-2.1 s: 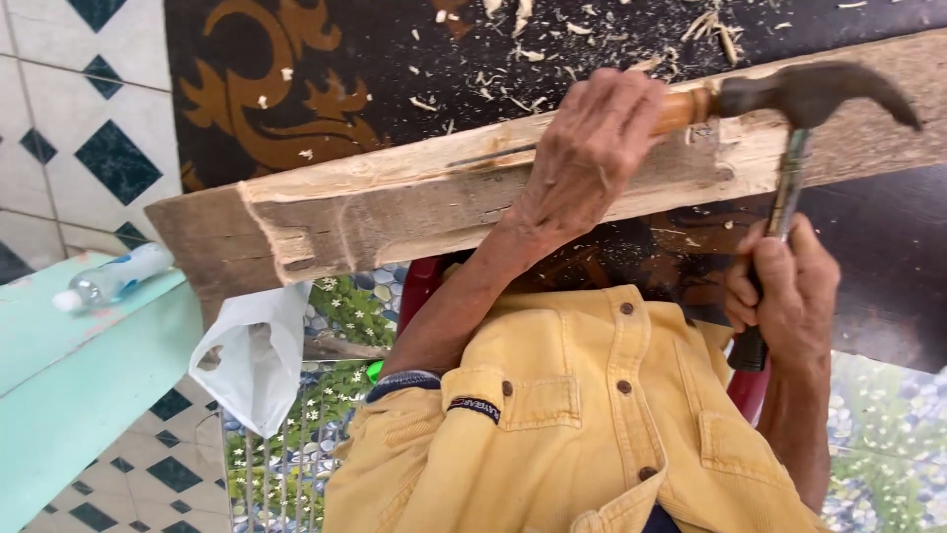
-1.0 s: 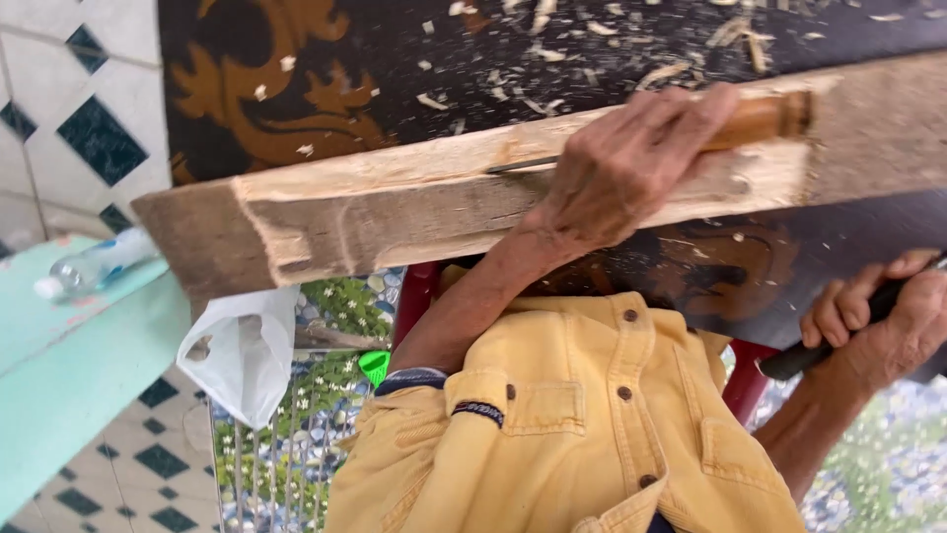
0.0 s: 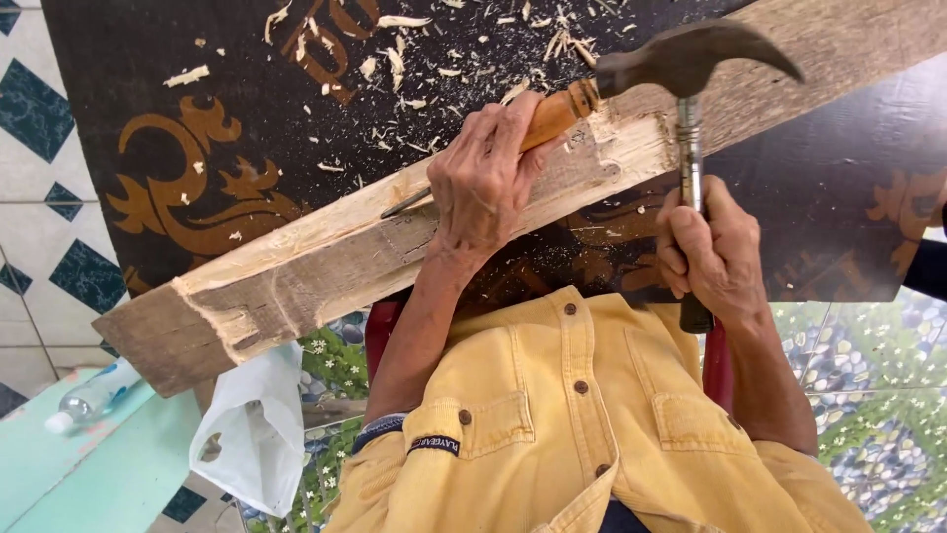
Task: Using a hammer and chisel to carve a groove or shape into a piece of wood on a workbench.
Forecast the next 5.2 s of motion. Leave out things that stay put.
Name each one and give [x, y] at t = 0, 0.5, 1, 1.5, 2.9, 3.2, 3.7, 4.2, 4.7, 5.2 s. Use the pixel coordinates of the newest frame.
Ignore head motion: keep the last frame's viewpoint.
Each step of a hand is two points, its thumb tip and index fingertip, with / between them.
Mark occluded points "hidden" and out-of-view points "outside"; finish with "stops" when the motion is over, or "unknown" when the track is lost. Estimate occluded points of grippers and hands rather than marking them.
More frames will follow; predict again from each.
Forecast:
claw hammer: [690, 148] [686, 152] [691, 147] [686, 163] [683, 152] [682, 152] [685, 154] [812, 140] [699, 156] [660, 168]
wooden-handled chisel: [500, 148] [490, 152] [491, 155] [491, 153] [507, 153] [507, 163] [511, 171] [499, 153] [487, 161] [481, 158]
left hand: [556, 141]/[524, 98] [549, 141]/[519, 95] [550, 145]/[531, 104] [550, 149]/[529, 104] [569, 144]/[538, 103] [574, 157]/[539, 117] [583, 169]/[547, 130] [565, 140]/[539, 104] [557, 144]/[529, 101] [549, 143]/[526, 105]
right hand: [695, 203]/[680, 219] [704, 207]/[690, 221] [687, 204]/[662, 221] [683, 209]/[659, 222] [676, 192]/[664, 202] [674, 193]/[665, 202] [675, 195]/[666, 203] [763, 187]/[746, 195] [685, 204]/[674, 218] [660, 216]/[650, 229]

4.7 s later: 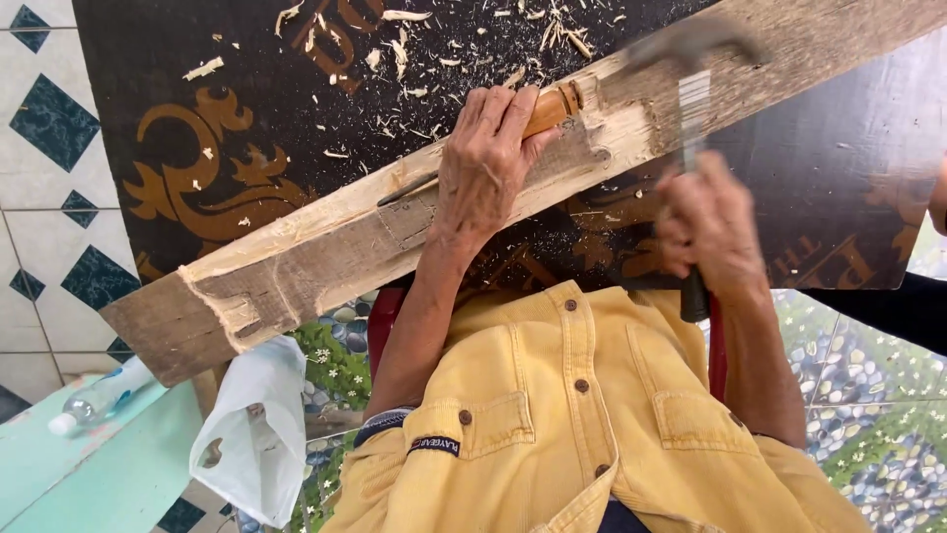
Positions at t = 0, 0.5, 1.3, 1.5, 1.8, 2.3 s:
claw hammer: [692, 130] [655, 145] [651, 136] [717, 117] [648, 141] [779, 72]
wooden-handled chisel: [488, 145] [482, 144] [485, 138] [483, 139] [486, 140] [294, 219]
left hand: [556, 128]/[528, 86] [548, 128]/[525, 91] [552, 118]/[524, 83] [551, 120]/[523, 85] [544, 124]/[517, 85] [371, 186]/[315, 174]
right hand: [680, 179]/[670, 193] [657, 193]/[648, 206] [669, 176]/[653, 194] [695, 160]/[685, 177] [647, 186]/[638, 197] [764, 109]/[784, 92]

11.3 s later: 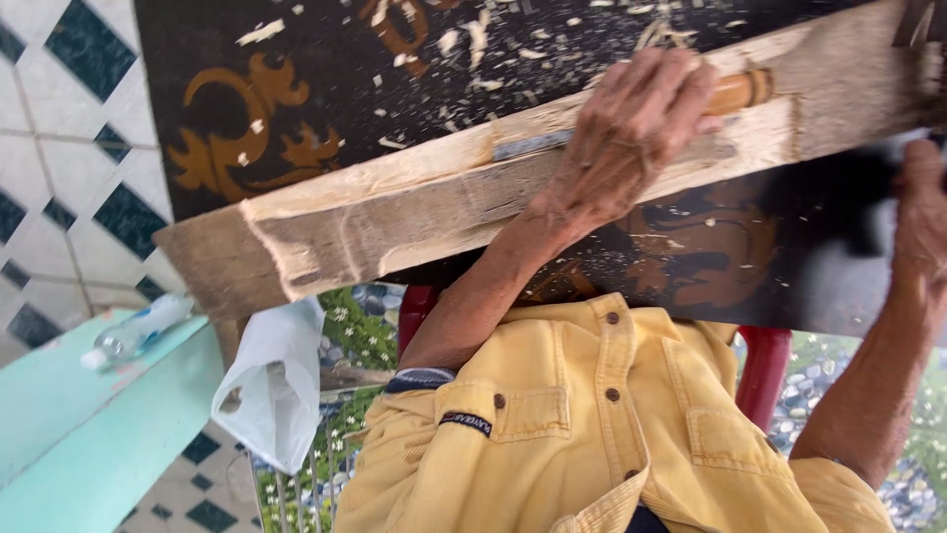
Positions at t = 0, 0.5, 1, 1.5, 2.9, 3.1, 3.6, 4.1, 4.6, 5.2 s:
claw hammer: [932, 96] [915, 152] [849, 156] [863, 160] [852, 154] [899, 153] [931, 146] [829, 151] [821, 162] [847, 172]
wooden-handled chisel: [644, 114] [631, 116] [631, 114] [628, 112] [629, 111] [628, 110] [631, 111] [630, 108] [627, 109] [563, 145]
left hand: [714, 111]/[701, 67] [710, 112]/[699, 59] [713, 109]/[697, 61] [700, 111]/[691, 59] [705, 110]/[696, 60] [703, 109]/[695, 58] [705, 109]/[695, 58] [707, 108]/[696, 55] [712, 120]/[705, 71] [649, 129]/[631, 60]
right hand: [922, 140]/[897, 183] [893, 219]/[849, 203] [834, 209]/[799, 206] [836, 212]/[806, 216] [821, 211]/[794, 214] [868, 206]/[834, 213] [884, 197]/[854, 203] [806, 205]/[783, 207] [802, 208]/[772, 199] [825, 218]/[792, 208]

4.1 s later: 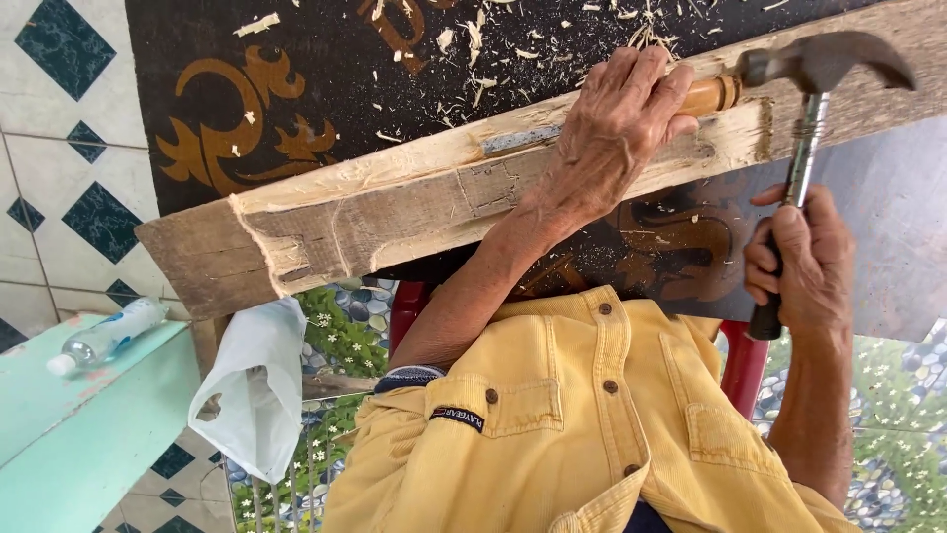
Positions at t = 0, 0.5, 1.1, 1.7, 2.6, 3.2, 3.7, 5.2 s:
claw hammer: [802, 155] [794, 167] [818, 175] [822, 193] [811, 172] [801, 168] [796, 165] [794, 166]
wooden-handled chisel: [618, 116] [617, 115] [564, 142] [373, 163] [368, 168] [399, 134] [415, 135] [433, 133]
left hand: [690, 117]/[680, 67] [696, 126]/[689, 81] [643, 128]/[628, 63] [429, 155]/[404, 141] [428, 156]/[388, 144] [467, 124]/[434, 102] [491, 136]/[468, 131] [477, 141]/[463, 126]
right hand: [783, 205]/[761, 208] [778, 210]/[750, 201] [800, 218]/[769, 209] [795, 230]/[774, 225] [776, 223]/[764, 215] [768, 215]/[760, 205] [765, 209]/[758, 202] [764, 207]/[755, 199]

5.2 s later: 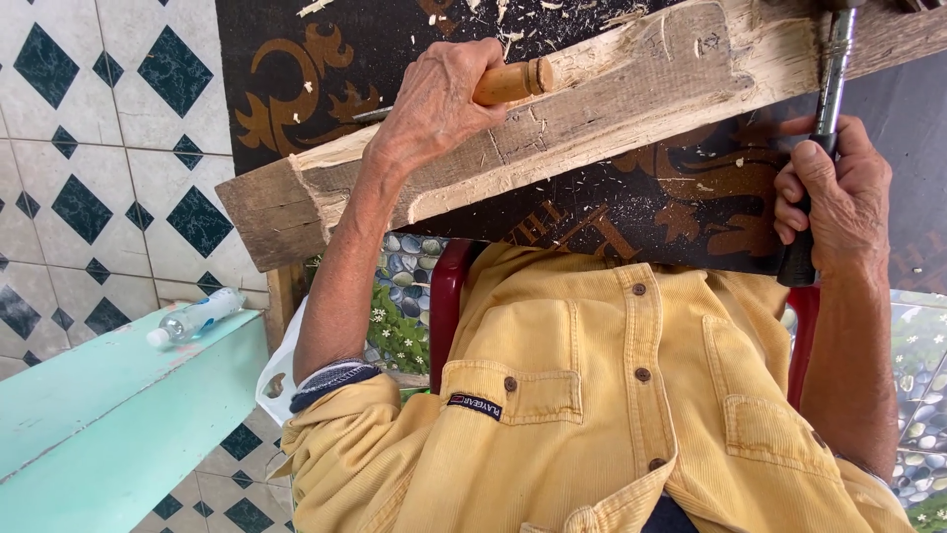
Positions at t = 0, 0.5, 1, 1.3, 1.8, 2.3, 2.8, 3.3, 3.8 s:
claw hammer: [832, 92] [828, 92] [826, 87] [823, 78] [822, 76] [821, 82] outside [845, 42] [780, 79]
wooden-handled chisel: [459, 95] [469, 53] [658, 58] [662, 54] [648, 12] [578, 9] [615, 21] [625, 23] [637, 54]
left hand: [501, 102]/[486, 85] [536, 67]/outside [747, 76]/[735, 2] [748, 62]/outside [721, 10]/outside outside outside outside [712, 45]/outside
right hand: [801, 140]/[792, 135] [797, 138]/[790, 136] [796, 135]/[790, 130] [793, 132]/[788, 128] [790, 134]/[785, 131] [799, 136]/[785, 133] [894, 94]/[886, 79] [820, 119]/[795, 112] [763, 125]/[748, 133]

